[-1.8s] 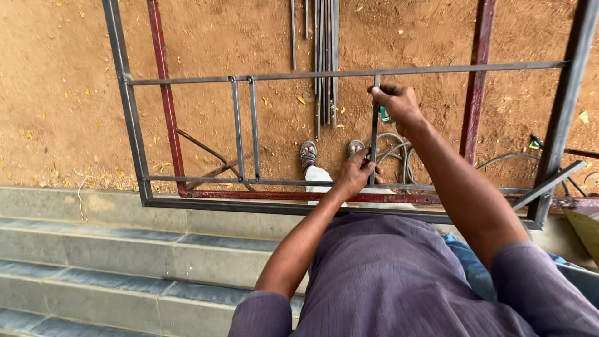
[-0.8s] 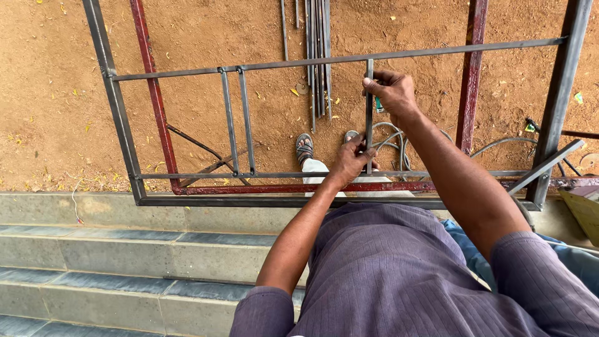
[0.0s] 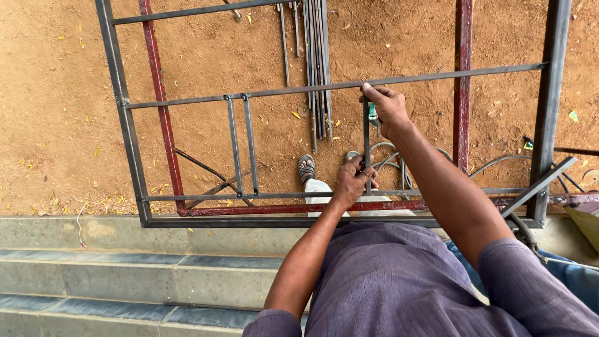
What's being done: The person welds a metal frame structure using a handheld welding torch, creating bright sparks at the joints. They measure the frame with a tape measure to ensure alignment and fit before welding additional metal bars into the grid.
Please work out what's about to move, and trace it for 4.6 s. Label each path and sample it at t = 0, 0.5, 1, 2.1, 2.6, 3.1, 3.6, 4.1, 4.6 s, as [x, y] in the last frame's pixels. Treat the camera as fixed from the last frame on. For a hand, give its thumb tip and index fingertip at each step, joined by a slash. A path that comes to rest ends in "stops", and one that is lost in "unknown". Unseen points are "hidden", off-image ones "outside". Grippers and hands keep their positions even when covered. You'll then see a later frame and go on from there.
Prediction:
short grey metal bar: [367, 139] [367, 139] [362, 150] [154, 197] [149, 197] [159, 205] stops
short grey metal bar: [538, 187] [538, 187] [538, 187] [538, 187] [538, 187] [529, 175] [430, 120] [404, 119] [404, 108]
green and white tape measure: [373, 112] [371, 109] [376, 109] [379, 157] [465, 230] [439, 205] [415, 181] [407, 174] [403, 155]
left hand: [370, 167]/[373, 157] [371, 168]/[373, 166] [377, 169]/[374, 154] [197, 206]/[189, 206] [171, 188]/[150, 194] [229, 144]/[223, 136] [412, 177]/[401, 146] [399, 173]/[389, 152] [396, 163]/[384, 140]
right hand: [365, 88]/[364, 93] [364, 89]/[364, 91] [370, 87]/[371, 89] [367, 136]/[365, 135] [438, 180]/[447, 180] [477, 190]/[492, 199] [404, 158]/[401, 154] [391, 159]/[391, 154] [391, 151]/[392, 143]

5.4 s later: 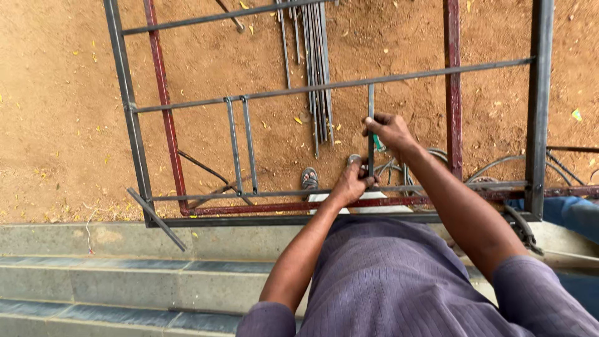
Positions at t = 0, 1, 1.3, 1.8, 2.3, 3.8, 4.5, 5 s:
green and white tape measure: [378, 142] [378, 146] [378, 150] [378, 131] [376, 129] [367, 113] stops
left hand: [375, 177]/[371, 160] [384, 178]/[373, 164] [377, 177]/[374, 167] [376, 179]/[375, 173] [374, 179]/[373, 173] [371, 177]/[370, 175] [374, 190]/[366, 180] [375, 190]/[367, 179]
right hand: [367, 123]/[365, 123] [364, 126]/[366, 127] [362, 128]/[370, 129] [368, 110]/[367, 110] [367, 105]/[366, 106] [363, 91]/[360, 95] [362, 97]/[362, 100] [362, 95]/[362, 100]

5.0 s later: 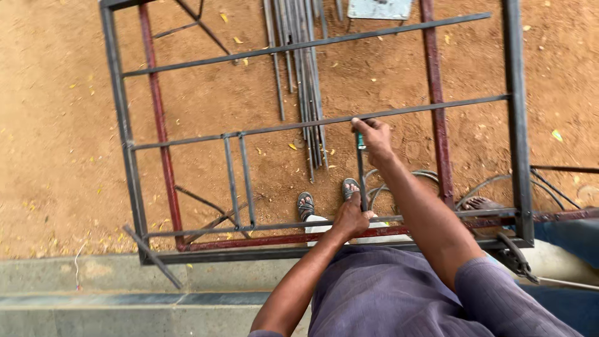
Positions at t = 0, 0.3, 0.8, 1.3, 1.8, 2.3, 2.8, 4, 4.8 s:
short grey metal bar: [360, 169] [361, 171] [362, 165] [365, 157] [363, 153] [362, 157] [361, 160] [366, 154] [361, 151]
green and white tape measure: [361, 140] [361, 143] [391, 153] [393, 188] [377, 192] [369, 196] [357, 197] [326, 155] [269, 147]
left hand: [373, 213]/[364, 201] [373, 212]/[365, 199] [376, 212]/[358, 189] [380, 207]/[359, 174] [381, 204]/[370, 188] [382, 198]/[368, 192] [367, 199]/[357, 196] [328, 155]/[329, 154] [273, 148]/[272, 149]
right hand: [354, 121]/[354, 126] [354, 122]/[354, 126] [388, 132]/[381, 138] [396, 170]/[391, 175] [379, 184]/[381, 179] [381, 183]/[378, 185] [367, 199]/[366, 193] [371, 197]/[375, 189] [368, 192]/[370, 184]

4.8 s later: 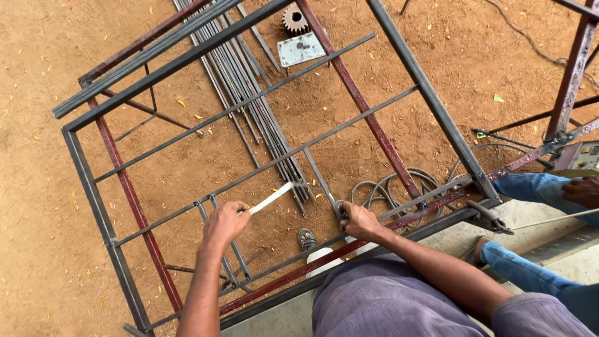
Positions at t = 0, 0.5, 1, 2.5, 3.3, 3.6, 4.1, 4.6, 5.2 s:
short grey metal bar: [324, 186] [324, 188] [324, 190] [326, 202] [325, 195] [323, 200] [327, 194] [326, 194] [342, 189]
green and white tape measure: [240, 213] [245, 193] [224, 201] [320, 172] [269, 186] [281, 169] [294, 164] stops
left hand: [242, 213]/[243, 213] [248, 191]/[251, 191] [225, 196]/[228, 198] [318, 169]/[320, 174] [279, 183]/[276, 181] [290, 171]/[287, 167] [301, 164]/[298, 163] stops
right hand: [343, 221]/[344, 213] [342, 224]/[343, 216] [342, 226]/[341, 216] [341, 232]/[340, 219] [343, 230]/[341, 218] [340, 232]/[339, 221] [345, 230]/[342, 221] [344, 230]/[339, 227] [356, 224]/[356, 219]

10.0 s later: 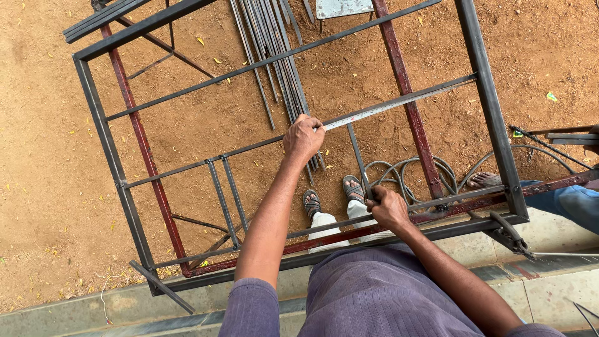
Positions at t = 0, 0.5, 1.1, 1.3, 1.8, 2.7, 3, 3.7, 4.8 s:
green and white tape measure: [314, 130] [315, 145] [318, 121] [319, 118] [322, 138] [362, 208] [367, 207] [367, 208] [400, 167]
left hand: [321, 132]/[319, 132] [325, 146]/[321, 137] [317, 119]/[317, 123] [315, 110]/[313, 117] [331, 136]/[325, 128] [382, 216]/[370, 206] [386, 216]/[377, 207] [388, 217]/[376, 208] [386, 219]/[377, 212]
right hand: [368, 203]/[369, 198] [369, 202]/[369, 199] [367, 201]/[367, 196] [365, 201]/[367, 195] [368, 198]/[369, 193] [375, 204]/[376, 193] [375, 202]/[377, 191] [360, 184]/[357, 199] [394, 174]/[398, 160]

